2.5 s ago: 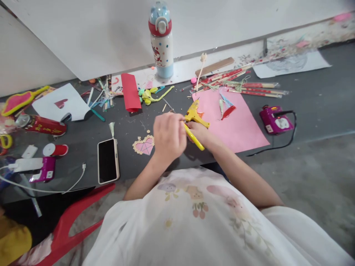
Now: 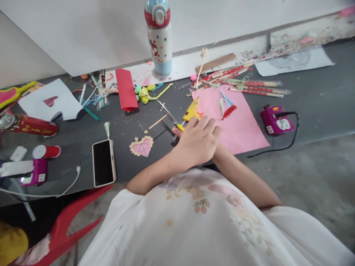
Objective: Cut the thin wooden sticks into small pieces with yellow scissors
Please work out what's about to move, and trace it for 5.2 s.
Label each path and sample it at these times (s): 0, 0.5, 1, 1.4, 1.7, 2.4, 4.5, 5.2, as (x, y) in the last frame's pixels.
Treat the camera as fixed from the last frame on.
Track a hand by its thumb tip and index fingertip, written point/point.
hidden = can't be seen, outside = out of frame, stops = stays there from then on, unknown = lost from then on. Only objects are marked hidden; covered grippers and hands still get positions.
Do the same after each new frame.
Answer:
yellow-handled scissors: hidden (178, 125) (186, 126) (189, 132) (189, 132) (191, 135) hidden (187, 133)
thin wooden stick: hidden hidden (163, 120) (170, 125) (171, 129) (172, 131) hidden hidden

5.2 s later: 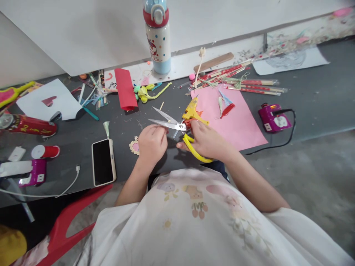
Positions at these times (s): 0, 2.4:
left hand: (163, 132)/(167, 134) (184, 132)/(185, 125)

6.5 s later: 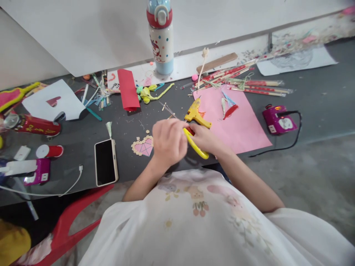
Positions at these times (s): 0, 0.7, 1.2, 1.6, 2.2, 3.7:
left hand: (183, 134)/(187, 126) (168, 131)/(169, 127) (168, 133)/(170, 130) (167, 133)/(169, 136) (191, 144)/(183, 152) (172, 130)/(172, 131)
right hand: (181, 135)/(189, 136) (182, 141)/(188, 132) (181, 146)/(188, 133) (182, 147)/(189, 132) (185, 136)/(192, 130) (188, 146)/(190, 139)

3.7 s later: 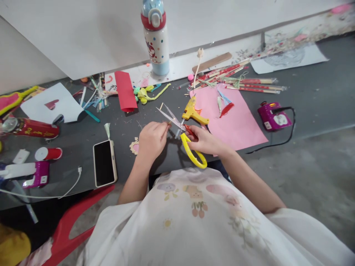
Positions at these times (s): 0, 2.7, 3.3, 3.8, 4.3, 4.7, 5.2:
yellow-handled scissors: (184, 133) (174, 123) (181, 131) (180, 129) (183, 125) (194, 115) (192, 124)
thin wooden stick: (170, 123) hidden hidden hidden hidden (165, 115) (166, 115)
left hand: (169, 128)/(168, 130) (204, 137)/(202, 134) (166, 125)/(167, 120) (172, 123)/(173, 125) (171, 119)/(173, 122) (165, 119)/(169, 120) (163, 119)/(168, 116)

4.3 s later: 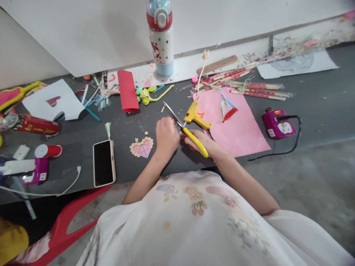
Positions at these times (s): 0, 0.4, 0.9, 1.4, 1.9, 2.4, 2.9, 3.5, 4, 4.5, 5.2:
yellow-handled scissors: (184, 129) (196, 120) (194, 129) (189, 137) (187, 137) (188, 138) (187, 138) (185, 140) (186, 136) (185, 128) (179, 129)
thin wooden stick: hidden (167, 118) (168, 119) (165, 122) (168, 127) (169, 127) (169, 127) (168, 127) (169, 124) (168, 116) (163, 118)
left hand: (173, 123)/(175, 125) (166, 122)/(170, 123) (165, 123)/(170, 119) (164, 125)/(163, 120) (170, 129)/(170, 126) (170, 129)/(171, 125) (170, 129)/(171, 126) (169, 128)/(172, 128) (170, 124)/(173, 129) (169, 117)/(172, 121) (164, 119)/(167, 121)
right hand: (185, 142)/(187, 141) (192, 133)/(194, 133) (189, 139)/(193, 137) (186, 150)/(191, 142) (184, 149)/(189, 142) (184, 149)/(191, 144) (184, 147)/(191, 144) (184, 147)/(189, 142) (183, 144)/(190, 141) (180, 135)/(188, 135) (176, 136)/(184, 133)

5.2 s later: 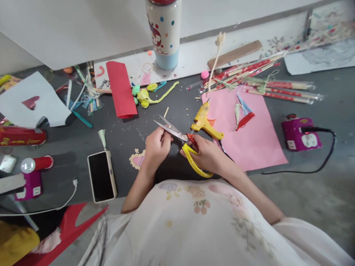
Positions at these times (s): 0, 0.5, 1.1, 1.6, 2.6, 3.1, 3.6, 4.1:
yellow-handled scissors: (186, 142) (186, 143) (187, 143) (186, 144) (188, 144) (186, 143) (194, 146) (203, 148)
thin wooden stick: (167, 129) (167, 131) (167, 130) (167, 129) hidden hidden hidden (175, 137)
left hand: (169, 132)/(173, 133) (168, 132)/(171, 136) (168, 132)/(169, 139) (167, 132)/(168, 140) (239, 163)/(235, 155) (235, 161)/(232, 153) (206, 165)/(210, 155) (174, 146)/(177, 140)

